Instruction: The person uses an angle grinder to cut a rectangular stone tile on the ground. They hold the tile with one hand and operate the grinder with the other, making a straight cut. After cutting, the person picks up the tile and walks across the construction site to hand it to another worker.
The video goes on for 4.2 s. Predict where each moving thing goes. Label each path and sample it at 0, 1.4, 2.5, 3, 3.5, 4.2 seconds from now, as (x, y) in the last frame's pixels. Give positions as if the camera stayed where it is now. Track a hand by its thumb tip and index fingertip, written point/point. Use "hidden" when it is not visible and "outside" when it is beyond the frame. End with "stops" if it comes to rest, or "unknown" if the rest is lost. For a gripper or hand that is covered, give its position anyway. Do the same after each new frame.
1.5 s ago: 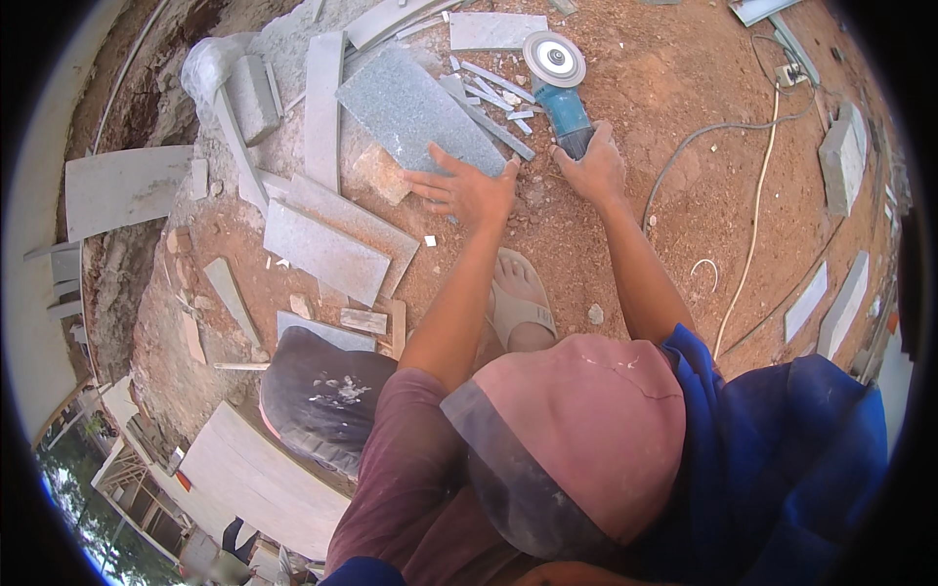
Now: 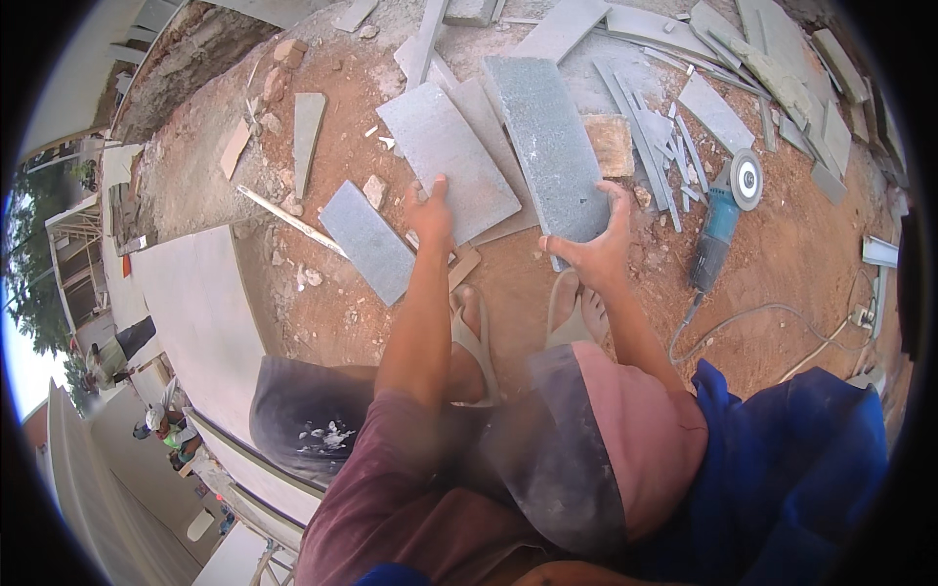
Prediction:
large blue-grey stone tile: (547, 146) (465, 82) (70, 400) (61, 411) (69, 368) (81, 351)
left hand: (443, 177)/(437, 177) (380, 240)/(382, 245) (89, 440)/(93, 440) (64, 430)/(68, 423) (74, 385)/(79, 376) (87, 357)/(92, 348)
right hand: (549, 238)/(604, 183) (554, 219)/(575, 118) (82, 458)/(57, 413) (48, 407)/(61, 395) (64, 376)/(67, 361) (71, 353)/(76, 346)

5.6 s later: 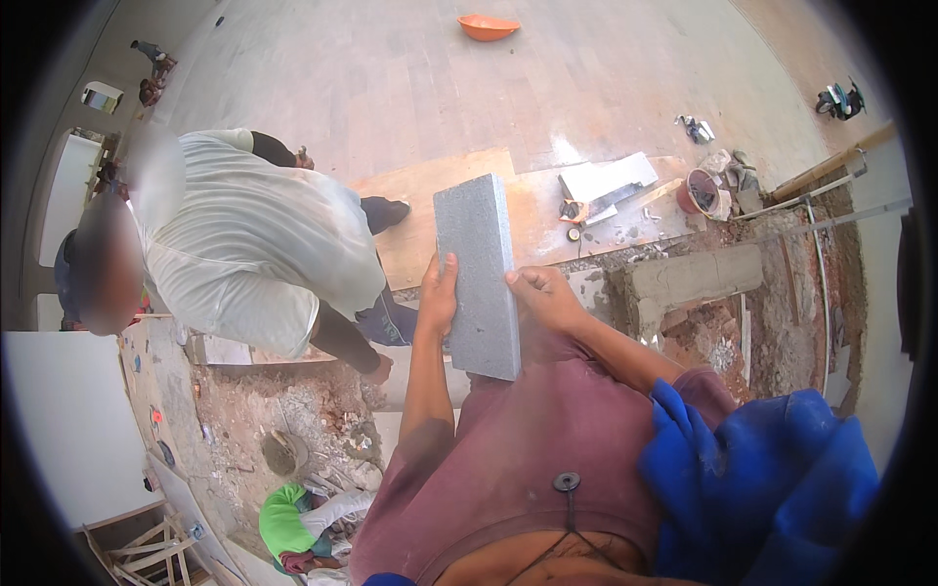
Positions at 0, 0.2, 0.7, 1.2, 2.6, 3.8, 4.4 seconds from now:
large blue-grey stone tile: (478, 275) (451, 176) (404, 49) outside outside outside outside
left hand: (448, 250)/(456, 240) (425, 164)/(427, 160) (388, 50)/(377, 54) outside/(340, 7) outside outside outside
right hand: (507, 270)/(506, 295) (481, 161)/(480, 191) (414, 35)/(412, 28) outside outside outside outside

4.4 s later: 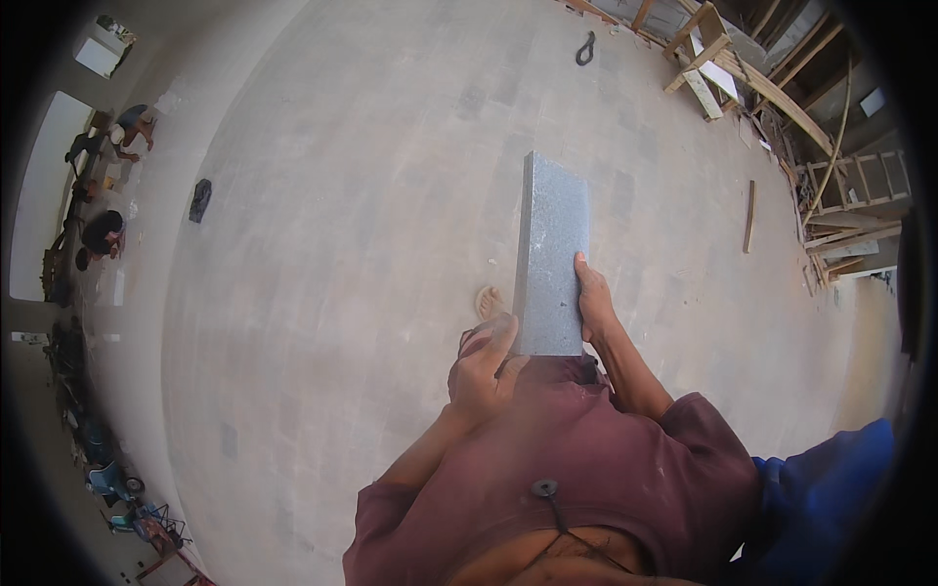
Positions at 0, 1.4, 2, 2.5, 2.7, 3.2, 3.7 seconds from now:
large blue-grey stone tile: (554, 256) outside outside outside outside outside outside
left hand: (523, 355)/(511, 316) outside outside outside outside outside outside
right hand: (581, 250)/(559, 265) outside outside outside outside outside outside

